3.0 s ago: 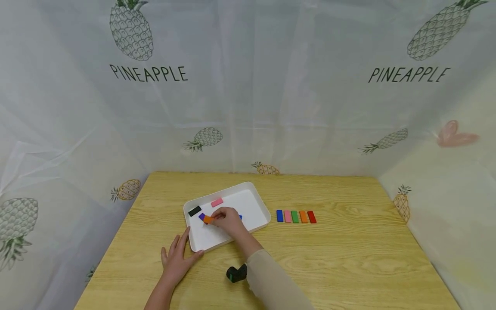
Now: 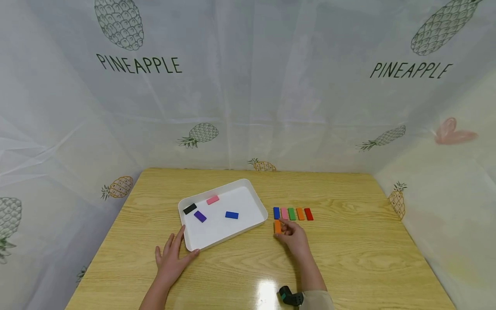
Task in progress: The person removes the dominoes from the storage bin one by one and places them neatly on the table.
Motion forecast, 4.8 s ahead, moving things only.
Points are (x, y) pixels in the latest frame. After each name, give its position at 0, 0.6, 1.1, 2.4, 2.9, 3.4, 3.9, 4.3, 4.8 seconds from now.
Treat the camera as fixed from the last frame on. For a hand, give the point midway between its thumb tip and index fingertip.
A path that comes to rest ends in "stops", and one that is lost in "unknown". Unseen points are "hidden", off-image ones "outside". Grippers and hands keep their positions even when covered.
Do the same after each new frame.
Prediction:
right hand: (279, 230) (278, 231) (279, 231) (278, 229) (257, 219) (238, 217) (232, 214) (231, 215) (231, 219)

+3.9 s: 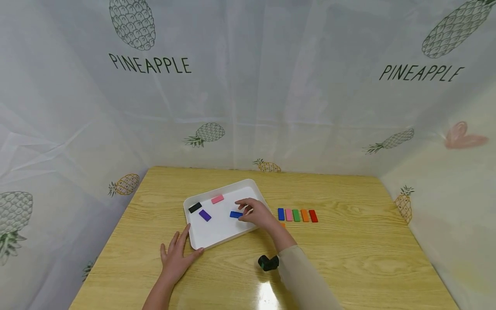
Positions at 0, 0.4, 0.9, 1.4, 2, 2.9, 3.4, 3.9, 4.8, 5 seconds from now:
blue domino: (236, 214) (236, 214) (236, 215) (236, 217) (236, 217) (255, 211) (284, 218) (291, 226) stops
right hand: (237, 213) (236, 215) (236, 219) (235, 221) (235, 222) (254, 213) (284, 221) (292, 228) (292, 232) (291, 232)

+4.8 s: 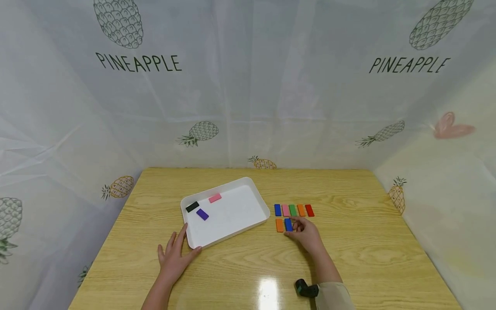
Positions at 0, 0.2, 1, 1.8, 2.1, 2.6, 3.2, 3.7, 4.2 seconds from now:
right hand: (289, 228) (288, 229) (288, 228) (288, 229) (288, 229) (282, 223) (229, 222) (212, 219) (204, 219)

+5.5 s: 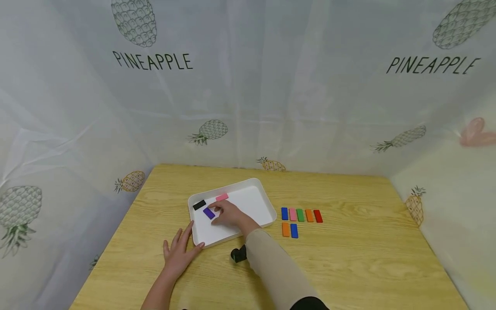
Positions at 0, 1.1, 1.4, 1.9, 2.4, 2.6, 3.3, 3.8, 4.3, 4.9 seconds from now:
purple domino: (209, 214) (209, 213) (210, 215) (212, 217) (223, 215) (231, 215) (257, 217) (281, 218) (295, 221) (304, 226)
right hand: (209, 218) (207, 218) (207, 219) (209, 221) (220, 219) (228, 218) (256, 220) (281, 221) (295, 224) (305, 229)

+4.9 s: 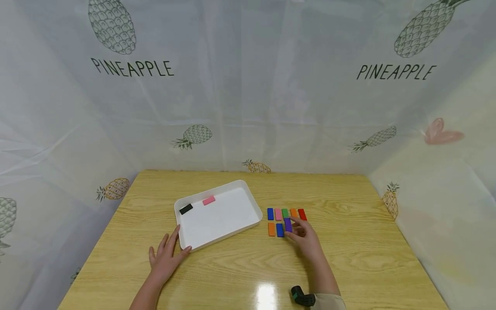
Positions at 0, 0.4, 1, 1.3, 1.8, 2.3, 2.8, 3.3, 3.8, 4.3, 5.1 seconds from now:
right hand: (290, 227) (290, 231) (290, 233) (289, 233) (290, 233) (290, 233) (290, 233) (272, 223) (240, 224) (223, 213) (210, 211)

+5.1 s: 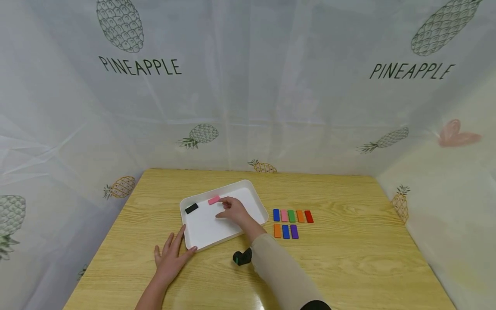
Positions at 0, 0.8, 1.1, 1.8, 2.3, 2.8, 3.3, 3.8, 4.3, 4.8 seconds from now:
pink domino: (214, 200) (214, 200) (214, 201) (215, 208) (218, 214) (218, 214) (219, 213) (220, 212) (226, 213) (236, 216)
right hand: (216, 211) (215, 209) (215, 209) (217, 215) (219, 218) (218, 218) (219, 217) (220, 215) (228, 215) (238, 218)

